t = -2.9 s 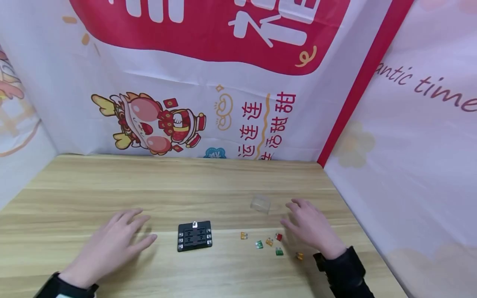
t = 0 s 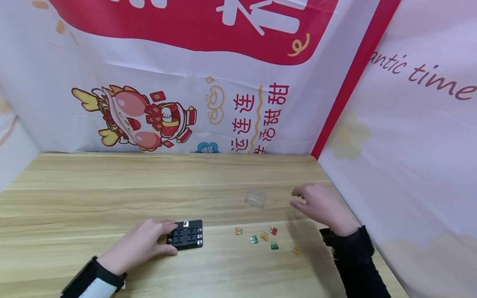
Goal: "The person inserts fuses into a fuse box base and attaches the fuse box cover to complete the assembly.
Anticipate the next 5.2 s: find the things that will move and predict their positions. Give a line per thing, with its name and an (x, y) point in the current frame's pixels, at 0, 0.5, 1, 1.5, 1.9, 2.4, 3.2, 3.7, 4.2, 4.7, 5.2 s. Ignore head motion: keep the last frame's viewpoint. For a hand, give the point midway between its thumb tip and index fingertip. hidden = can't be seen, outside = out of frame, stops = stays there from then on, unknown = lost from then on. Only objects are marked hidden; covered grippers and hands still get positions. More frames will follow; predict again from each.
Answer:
red blade fuse: (274, 231) (274, 231) (271, 230) hidden hidden hidden hidden hidden hidden hidden (263, 210)
right hand: (287, 200) (273, 221) (270, 229) (269, 230) (270, 229) (271, 229) (268, 227) (269, 226) (269, 221) (264, 215) (260, 215)

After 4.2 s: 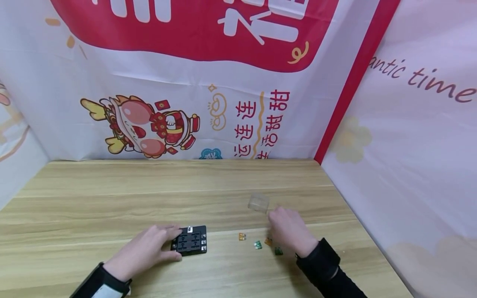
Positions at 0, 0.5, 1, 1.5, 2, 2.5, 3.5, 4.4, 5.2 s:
red blade fuse: hidden hidden (266, 215) (264, 214) (264, 214) (262, 214) (256, 215) (236, 218) (207, 227)
right hand: (272, 225) (267, 220) (263, 219) (262, 220) (262, 218) (260, 213) (253, 215) (233, 217) (205, 224)

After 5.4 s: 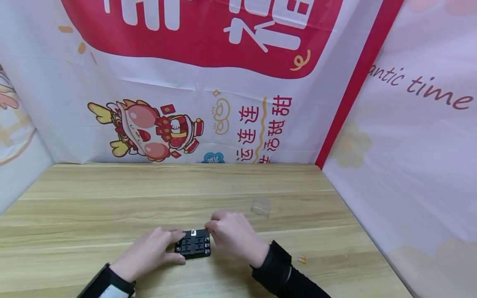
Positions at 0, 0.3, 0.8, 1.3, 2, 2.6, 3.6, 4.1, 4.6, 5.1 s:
red blade fuse: (206, 228) (200, 231) (190, 236) (186, 237) hidden hidden hidden hidden hidden hidden
right hand: (204, 228) (196, 233) (191, 236) (185, 235) (185, 236) stops

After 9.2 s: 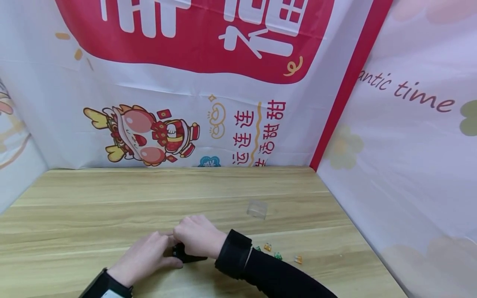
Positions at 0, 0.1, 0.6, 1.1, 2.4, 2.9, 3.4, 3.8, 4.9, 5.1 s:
right hand: (178, 242) (180, 242) (180, 239) (181, 238) (208, 227) (229, 223) (255, 226) (267, 230) (287, 240) (287, 246)

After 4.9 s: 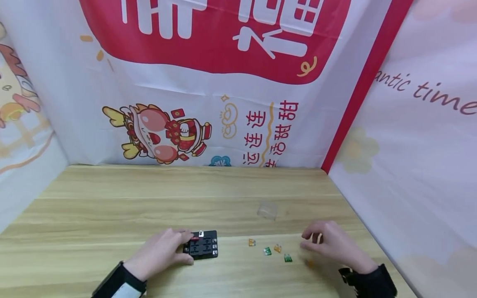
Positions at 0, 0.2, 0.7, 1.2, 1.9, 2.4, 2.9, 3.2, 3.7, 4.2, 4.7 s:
orange blade fuse: (309, 262) (309, 262) (309, 262) (310, 261) (305, 258) (304, 259) (304, 256) (304, 255) (304, 248) (304, 240) (303, 230)
right hand: (298, 242) (297, 247) (300, 258) (304, 261) (301, 260) (299, 259) unknown

